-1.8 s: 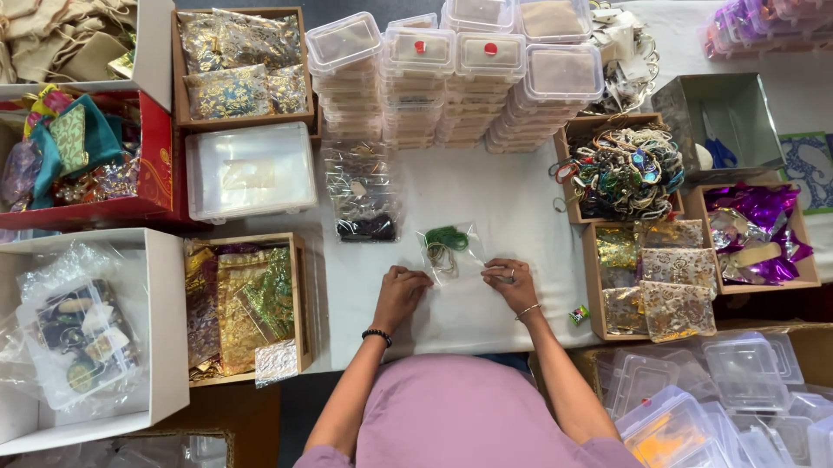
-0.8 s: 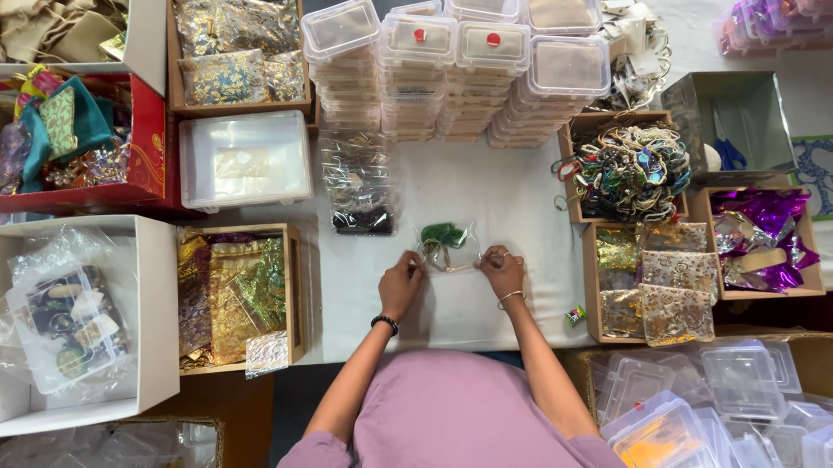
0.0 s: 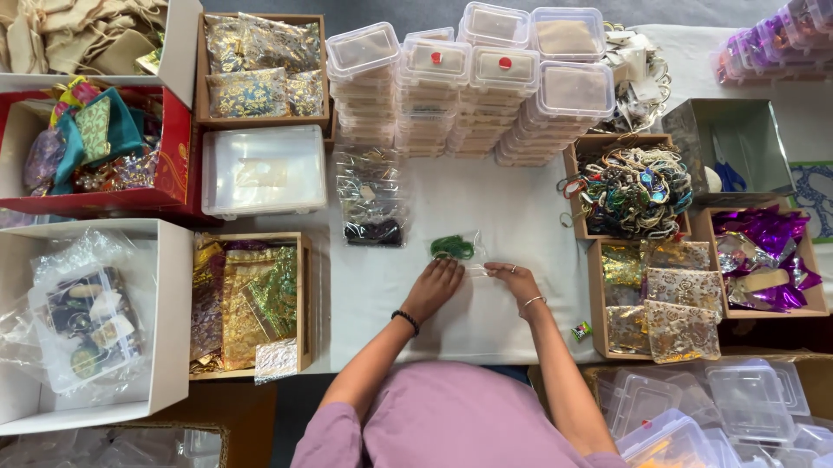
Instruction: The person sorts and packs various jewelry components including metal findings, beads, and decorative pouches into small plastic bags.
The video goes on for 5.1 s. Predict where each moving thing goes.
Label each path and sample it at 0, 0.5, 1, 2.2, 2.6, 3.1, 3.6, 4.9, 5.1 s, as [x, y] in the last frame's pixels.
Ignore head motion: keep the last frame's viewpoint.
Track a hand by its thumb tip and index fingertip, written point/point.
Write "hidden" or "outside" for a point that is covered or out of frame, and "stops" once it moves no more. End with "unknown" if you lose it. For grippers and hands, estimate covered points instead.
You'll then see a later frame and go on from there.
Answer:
clear bag of green beads: [457, 252] [378, 274] [374, 262] [393, 263] [394, 258] [399, 274] [382, 260] [386, 247] [379, 249]
left hand: [451, 281]/[459, 265] [370, 254]/[380, 247] [362, 240]/[353, 230] [367, 264]/[369, 257] [367, 265]/[362, 257] [366, 260]/[361, 262] [354, 238]/[349, 240] [377, 253]/[364, 228] [377, 254]/[360, 230]
right hand: [494, 272]/[487, 266] [532, 255]/[519, 246] [537, 256]/[525, 249] [427, 248]/[422, 243] [423, 253]/[420, 242] [420, 245]/[422, 251] [402, 241]/[405, 244] [398, 233]/[407, 233] [382, 232]/[387, 223]

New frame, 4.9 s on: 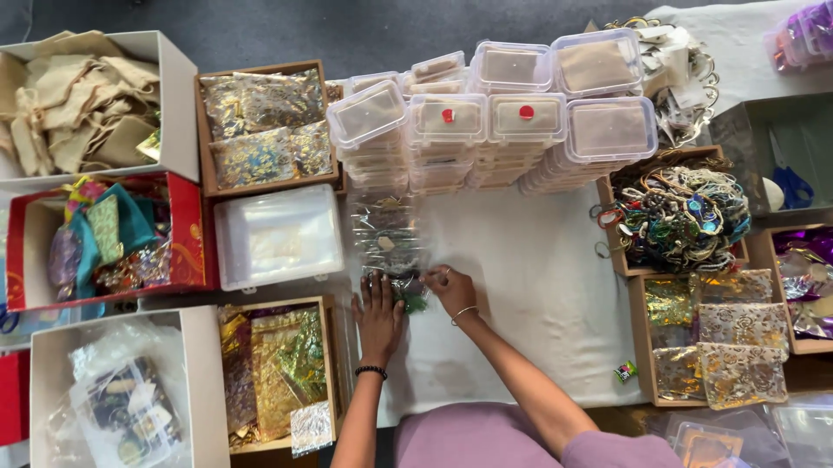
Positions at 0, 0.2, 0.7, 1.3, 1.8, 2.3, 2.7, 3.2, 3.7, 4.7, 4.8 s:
clear bag of green beads: [409, 294] [402, 299] [394, 309] [555, 300] [549, 299] [555, 304] [552, 300] [555, 305] [550, 311] [511, 321] [509, 317]
sheer plain gold pouch: hidden hidden hidden [279, 353] [276, 341] [251, 337] [437, 300] [440, 296] [441, 299] [452, 297] [456, 297]
left hand: [400, 301]/[384, 275] [400, 301]/[380, 277] [408, 319]/[371, 303] [277, 417]/[262, 415] [252, 344]/[243, 344] [295, 345]/[295, 338] [442, 338]/[450, 334] [488, 327]/[482, 316] [492, 322]/[487, 310] [483, 335]/[485, 325] [481, 336]/[482, 327]
right hand: [420, 279]/[429, 276] [403, 283]/[407, 272] [395, 308]/[397, 296] [563, 298]/[559, 293] [557, 294]/[556, 289] [564, 298]/[563, 291] [563, 296]/[560, 291] [563, 300]/[560, 296] [559, 307]/[557, 303] [510, 317]/[504, 312] [511, 310]/[505, 306]

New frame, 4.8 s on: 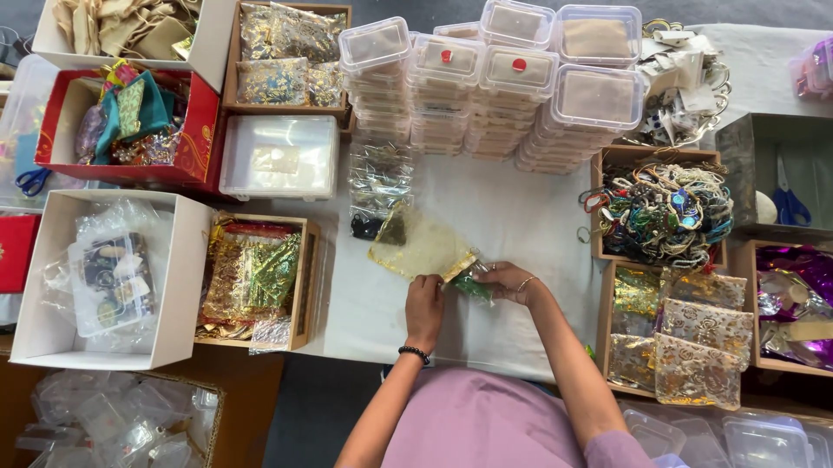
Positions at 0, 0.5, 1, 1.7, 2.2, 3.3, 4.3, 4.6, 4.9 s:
clear bag of green beads: [472, 283] [472, 288] [474, 287] [467, 283] [444, 265] [474, 271] [445, 242] stops
sheer plain gold pouch: [420, 246] [419, 247] [429, 245] [424, 245] [434, 238] [461, 249] [454, 248] [457, 253] [457, 254]
left hand: [437, 287]/[440, 279] [444, 278]/[442, 274] [448, 289]/[439, 275] [451, 293]/[444, 273] [482, 268]/[480, 263] [471, 327]/[457, 315] [481, 307]/[478, 301] [435, 296]/[439, 298] [451, 285]/[455, 291]
right hand: [474, 276]/[471, 274] [470, 282]/[470, 280] [476, 279]/[476, 280] [465, 282]/[460, 272] [471, 272]/[465, 266] [489, 301]/[489, 284] [476, 269]/[468, 257] [506, 301]/[494, 292] [499, 242]/[493, 246]

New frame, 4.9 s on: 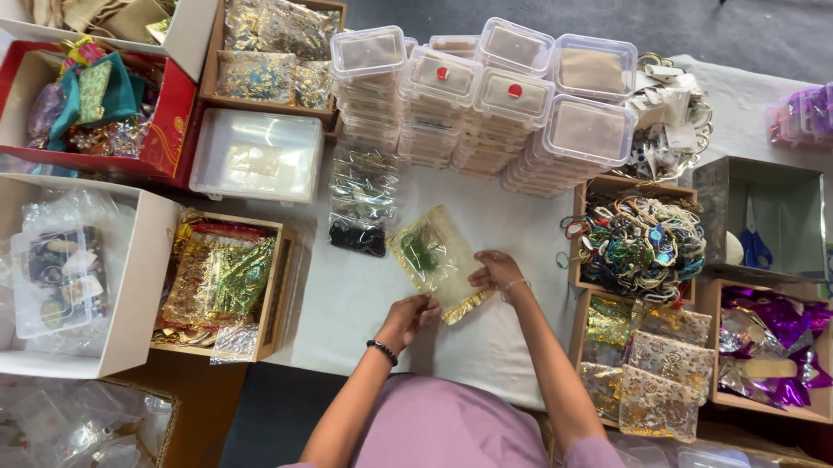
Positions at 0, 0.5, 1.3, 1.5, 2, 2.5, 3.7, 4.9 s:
clear bag of green beads: [424, 250] [442, 265] [551, 241] [541, 228] [513, 235] stops
sheer plain gold pouch: [439, 263] [452, 262] [546, 236] [538, 226] [510, 230] stops
clear bag of black beads: [357, 238] [357, 238] [357, 238] [357, 238] [357, 238] [327, 237] [472, 314] [431, 299]
small gold patterned pouch: [195, 279] [195, 279] [195, 279] [195, 279] [154, 274] [55, 286] [344, 248] [339, 253]
left hand: [429, 293]/[433, 299] [434, 301]/[432, 296] [419, 353]/[428, 336] [344, 316]/[348, 297] [197, 245]/[186, 237] [140, 257]/[134, 238] [415, 261]/[414, 246] [401, 273]/[402, 267]
right hand: [481, 254]/[475, 256] [497, 249]/[490, 254] [544, 226]/[540, 219] [545, 204]/[535, 186] [464, 286]/[462, 272] [345, 238]/[343, 226] [485, 315]/[483, 306] [433, 304]/[426, 294]

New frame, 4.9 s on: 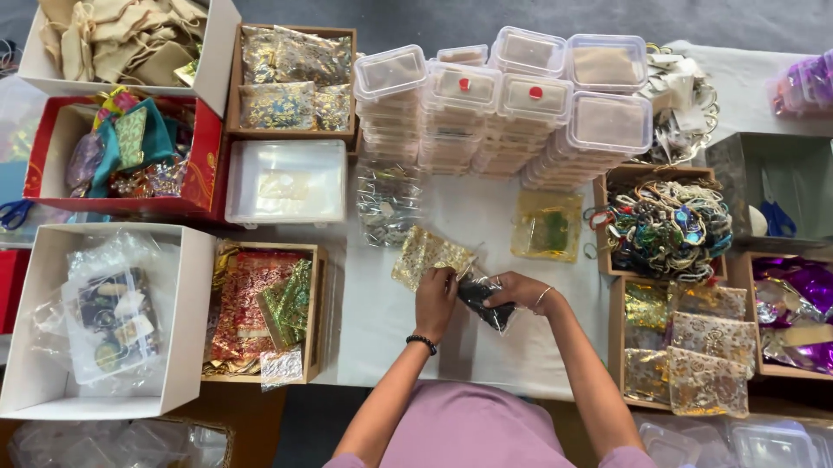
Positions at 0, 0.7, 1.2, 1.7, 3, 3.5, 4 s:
clear bag of black beads: [485, 299] [491, 292] [490, 297] [500, 320] [491, 324] stops
small gold patterned pouch: [431, 259] [437, 262] [435, 263] [321, 310] [172, 374] stops
left hand: [454, 278]/[453, 272] [464, 274]/[462, 268] [469, 282]/[467, 277] [360, 306]/[359, 296] [217, 261]/[223, 266] [179, 248]/[173, 241] [169, 234]/[160, 228]
right hand: [487, 305]/[477, 295] [492, 296]/[489, 290] [483, 296]/[478, 291] [502, 326]/[490, 317] [492, 325]/[486, 323] [491, 324]/[485, 320] [494, 319]/[489, 317]

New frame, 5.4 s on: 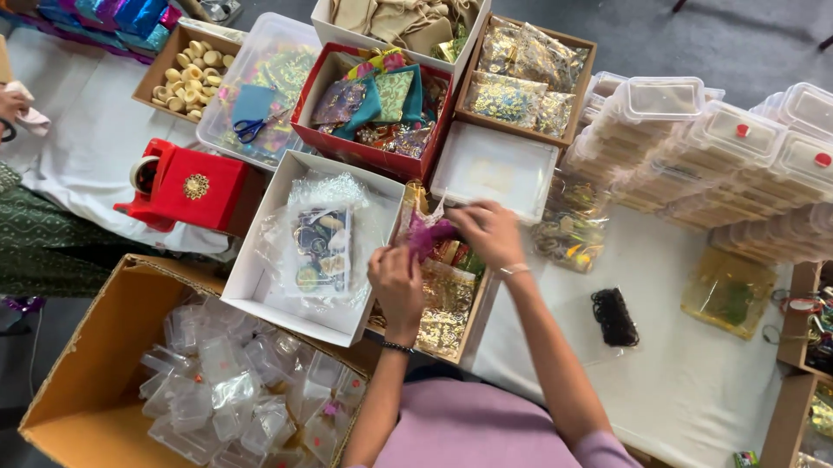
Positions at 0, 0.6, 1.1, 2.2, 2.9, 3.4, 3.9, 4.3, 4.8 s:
magenta pouch with gold print: [428, 235] [423, 288] hidden hidden hidden [386, 288] stops
white pouch with gold print: hidden [578, 244] [571, 267] [571, 250] [571, 250] [571, 250] [567, 232] [524, 278] [506, 283]
peach pouch with gold print: hidden [615, 251] [591, 305] [586, 291] [586, 291] [586, 291] [586, 291] [585, 289] [566, 296]
green pouch with gold print: [469, 265] [469, 265] [408, 235] [402, 228] [401, 234] [396, 229] stops
bunch of shiny fabric pouches: [436, 292] [436, 292] [419, 276] [413, 266] [424, 271] [432, 251] [439, 269] stops
left hand: [418, 255]/[399, 238] [432, 332]/[424, 324] [408, 279]/[401, 267] [391, 272]/[393, 237] [394, 277]/[391, 258] [469, 286]/[459, 263] [564, 268]/[569, 259] [519, 321]/[523, 314] [525, 302]/[531, 300]
right hand: [453, 217]/[463, 210] [632, 277]/[629, 271] [627, 327]/[635, 321] [406, 274]/[419, 266] [442, 277]/[458, 278] [579, 323]/[581, 317] [635, 349]/[633, 341] [579, 299]/[590, 287] [573, 338]/[572, 334]

